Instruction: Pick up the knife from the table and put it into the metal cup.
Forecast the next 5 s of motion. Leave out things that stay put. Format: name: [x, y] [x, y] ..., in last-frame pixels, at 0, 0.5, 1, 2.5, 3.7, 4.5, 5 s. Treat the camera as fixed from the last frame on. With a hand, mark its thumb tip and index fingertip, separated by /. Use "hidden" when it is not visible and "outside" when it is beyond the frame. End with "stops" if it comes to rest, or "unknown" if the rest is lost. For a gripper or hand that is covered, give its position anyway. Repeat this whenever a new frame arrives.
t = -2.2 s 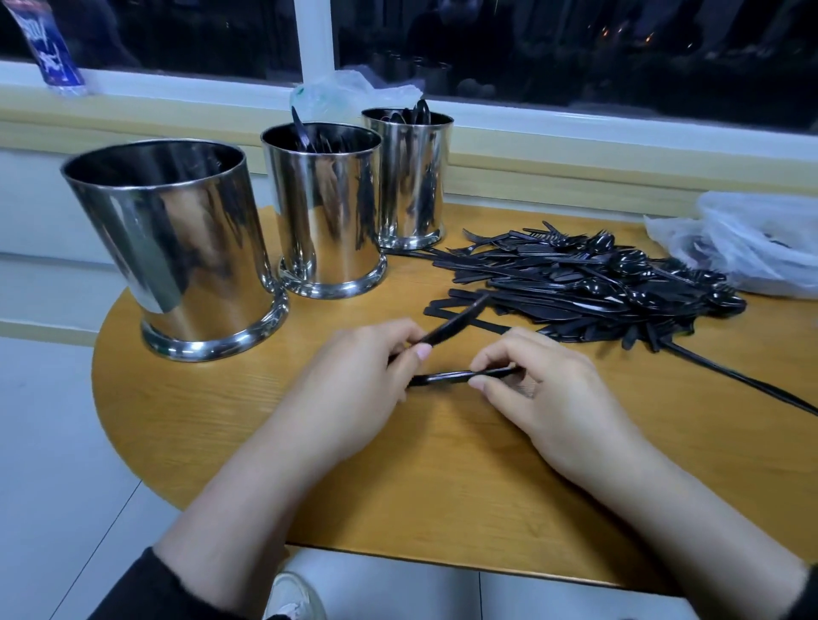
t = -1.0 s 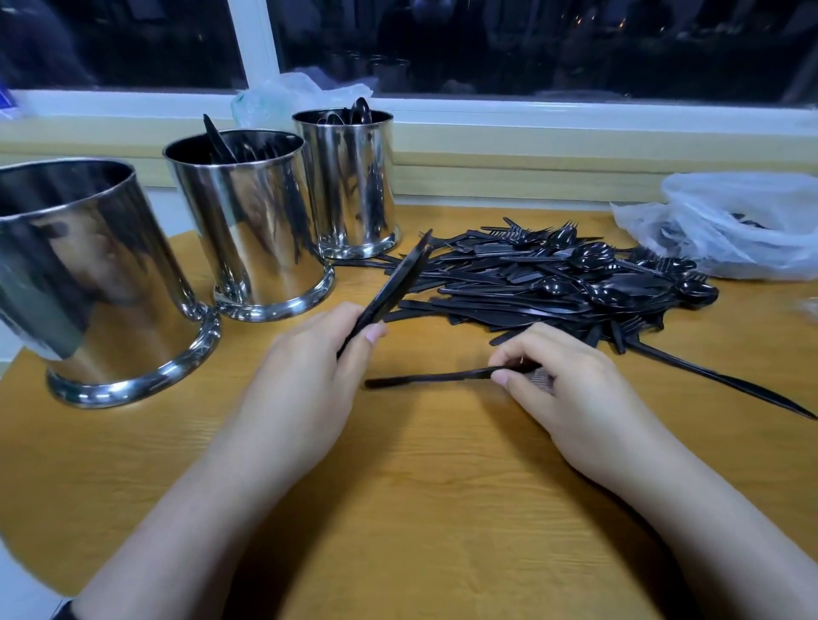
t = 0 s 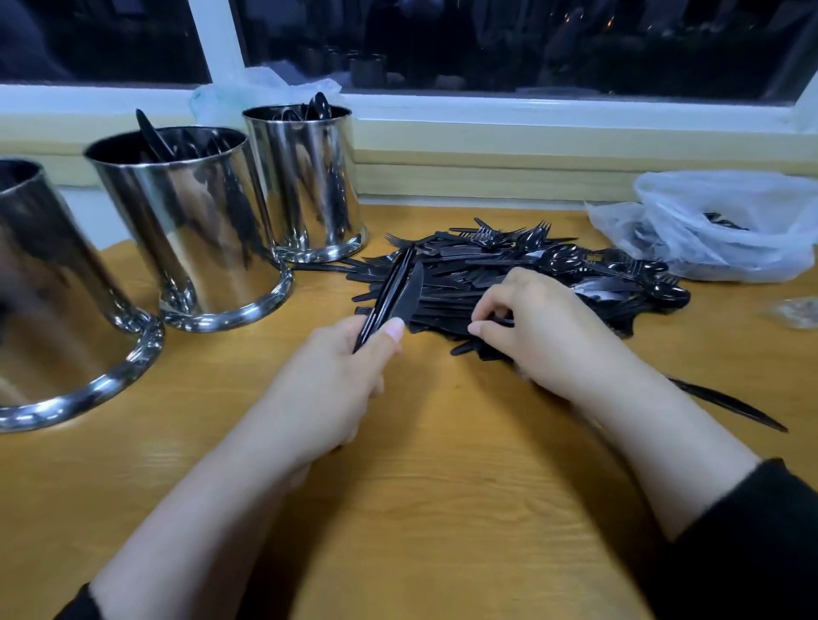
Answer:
bunch of black plastic knives: [383, 313] [378, 313] [377, 309] [433, 307] [529, 333] [519, 314] [512, 321]
black plastic knife: [709, 395] [709, 395] [709, 395] [709, 395] [727, 395] [636, 405] hidden
left hand: [394, 319]/[394, 354] [383, 321]/[389, 354] [380, 319]/[387, 352] [445, 324]/[445, 351] [538, 351]/[519, 385] [524, 334]/[536, 363] [520, 341]/[518, 377]
right hand: [468, 322]/[474, 325] [467, 327]/[469, 312] [467, 322]/[466, 306] [603, 256]/[601, 296] [720, 410]/[728, 394] [658, 391]/[657, 396] [652, 311]/[661, 337]

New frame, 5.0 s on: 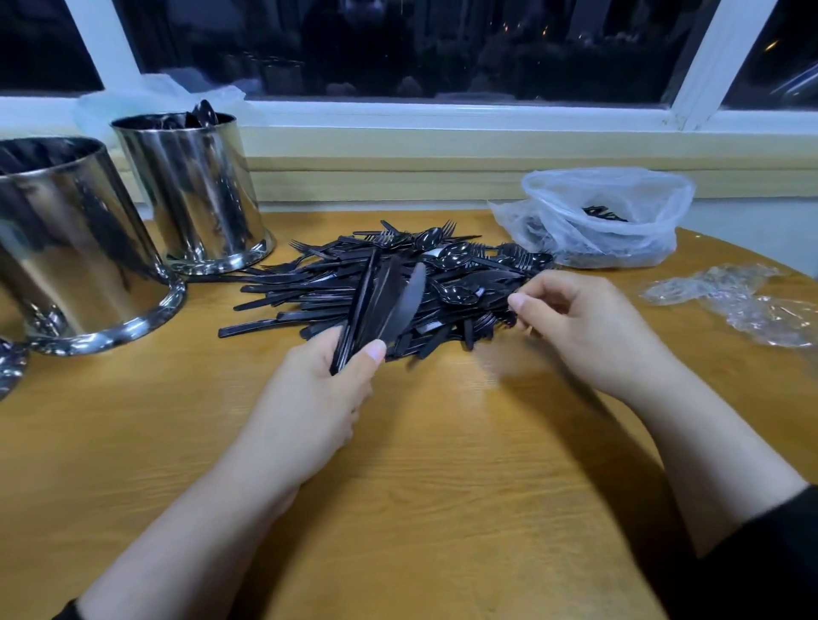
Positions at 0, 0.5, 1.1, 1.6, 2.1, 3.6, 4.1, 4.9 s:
bunch of black plastic knives: [371, 320] [331, 310] [262, 283] [305, 294] [323, 244] [337, 242] [337, 250] [355, 253]
bunch of black plastic spoons: hidden hidden [415, 308] [365, 294] [365, 236] [382, 242] [387, 259] [394, 251]
left hand: [381, 338]/[377, 373] [348, 327]/[353, 352] [288, 296]/[307, 324] [332, 316]/[331, 347] [334, 259]/[338, 290] [354, 266]/[366, 280] [360, 265]/[369, 285] [377, 261]/[392, 285]
right hand: [512, 300]/[521, 324] [454, 287]/[469, 281] [463, 275]/[475, 307] [420, 247]/[421, 275] [450, 243]/[465, 235] [426, 224]/[421, 222] [419, 219]/[415, 216] [417, 224]/[416, 208]

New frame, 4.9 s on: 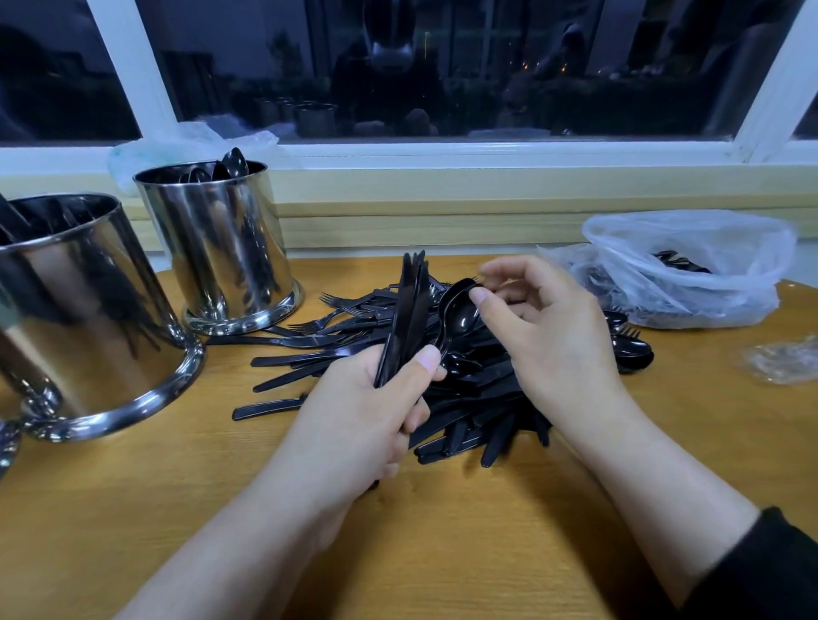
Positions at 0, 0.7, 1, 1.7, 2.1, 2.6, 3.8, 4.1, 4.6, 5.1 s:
bunch of black plastic knives: [403, 332] [349, 313] [350, 313] [350, 313] [345, 310] [387, 329] [370, 325] [371, 327] [353, 318] [391, 328]
bunch of black plastic spoons: [449, 326] [390, 309] [392, 309] [388, 308] [382, 303] [430, 328] [412, 314] [415, 316] [394, 301] [438, 334]
left hand: [430, 344]/[448, 372] [371, 337]/[365, 378] [372, 336]/[365, 375] [371, 333]/[363, 378] [367, 329]/[359, 377] [413, 355]/[423, 373] [386, 339]/[400, 359] [387, 340]/[404, 349] [373, 331]/[389, 332] [413, 347]/[424, 342]
right hand: [475, 290]/[475, 272] [447, 367]/[449, 351] [438, 377]/[439, 340] [450, 335]/[443, 338] [490, 299]/[468, 297] [463, 304]/[459, 273] [519, 303]/[519, 289] [523, 302]/[513, 305] [512, 267]/[492, 252] [462, 284]/[452, 271]

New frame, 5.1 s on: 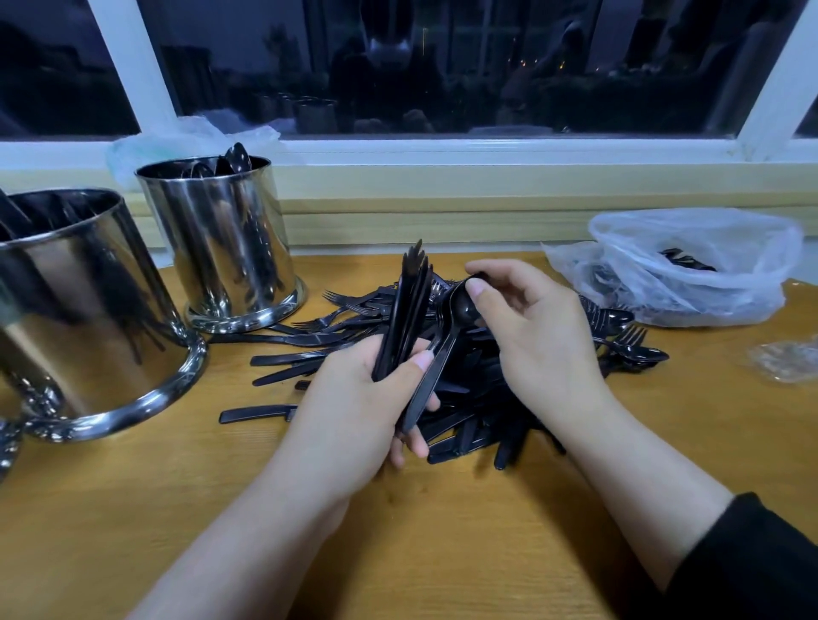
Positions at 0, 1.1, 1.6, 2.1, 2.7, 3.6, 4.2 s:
bunch of black plastic knives: [400, 326] [360, 305] [360, 307] [361, 303] [391, 324] [314, 299] [324, 303]
bunch of black plastic spoons: [447, 332] [407, 292] [410, 293] [417, 300] [448, 333] [366, 283] [376, 281]
left hand: [423, 346]/[434, 341] [383, 324]/[397, 327] [382, 324]/[397, 322] [392, 333]/[403, 324] [425, 343]/[440, 339] [342, 311]/[348, 308] [350, 316]/[356, 309]
right hand: [472, 282]/[462, 268] [495, 280]/[504, 274] [501, 278]/[489, 271] [481, 279]/[471, 261] [480, 279]/[468, 271] [461, 279]/[469, 284] [479, 271]/[477, 295]

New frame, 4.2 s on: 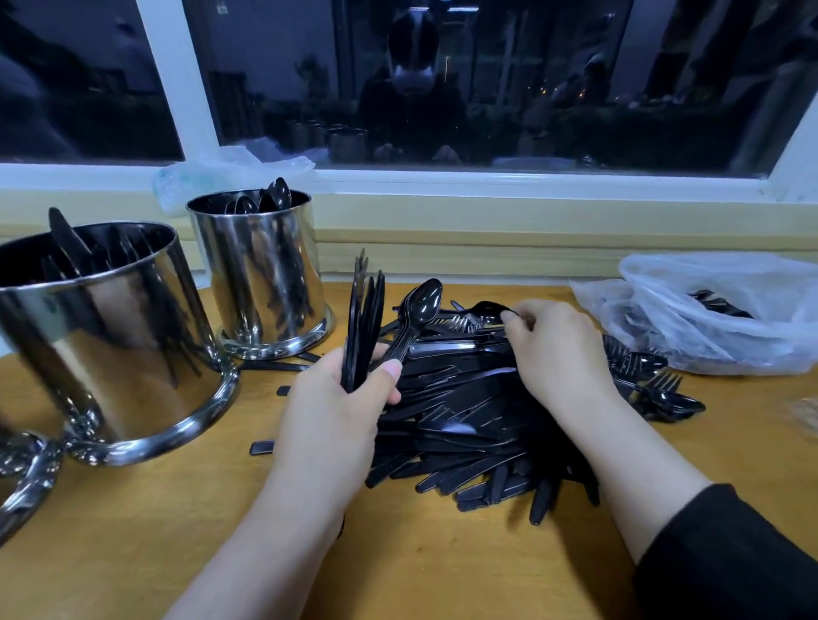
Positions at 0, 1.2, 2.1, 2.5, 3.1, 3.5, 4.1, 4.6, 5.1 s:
bunch of black plastic knives: [360, 343] [411, 359] [414, 354] [253, 315] [163, 316] [166, 320] [201, 430] [157, 429] [124, 413]
bunch of black plastic spoons: [412, 322] [473, 356] [473, 348] [381, 248] [273, 153] [261, 197] stops
left hand: [385, 355]/[392, 350] [446, 381]/[455, 372] [441, 393]/[450, 388] [252, 335]/[266, 389] [135, 318]/[155, 373] [141, 330]/[136, 388] [223, 487]/[158, 536] [185, 484]/[118, 542] [128, 496]/[74, 548]
right hand: [510, 311]/[508, 335] [526, 316]/[519, 296] [490, 322]/[480, 299] [407, 194]/[397, 176] [267, 96]/[264, 90] [212, 163]/[208, 179] [76, 388]/[73, 364] [76, 348]/[71, 320] outside/[56, 419]

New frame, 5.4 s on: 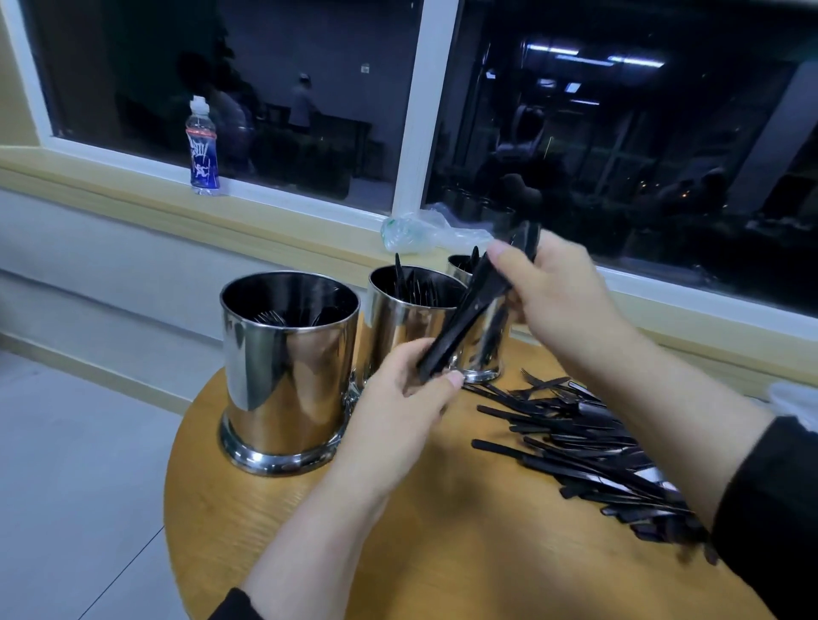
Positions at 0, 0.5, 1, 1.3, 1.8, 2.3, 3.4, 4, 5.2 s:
bunch of black plastic knives: [476, 303] [450, 263] [420, 285] stops
few black plastic knives: hidden hidden hidden hidden hidden [652, 472] [671, 466] [679, 449] [692, 459]
left hand: [456, 372]/[452, 345] [424, 380]/[444, 360] [497, 428]/[517, 423] [613, 486]/[614, 461] [639, 464]/[642, 447] [640, 485]/[637, 460] [668, 466]/[682, 473] [663, 454]/[670, 477] [679, 461]/[682, 493]
right hand: [489, 239]/[498, 275] [438, 235]/[459, 260] [650, 389]/[635, 422] outside/[792, 515] [748, 459]/[732, 462] [691, 495]/[669, 474] [707, 458]/[705, 460] [722, 447]/[722, 450] [736, 445]/[734, 455]

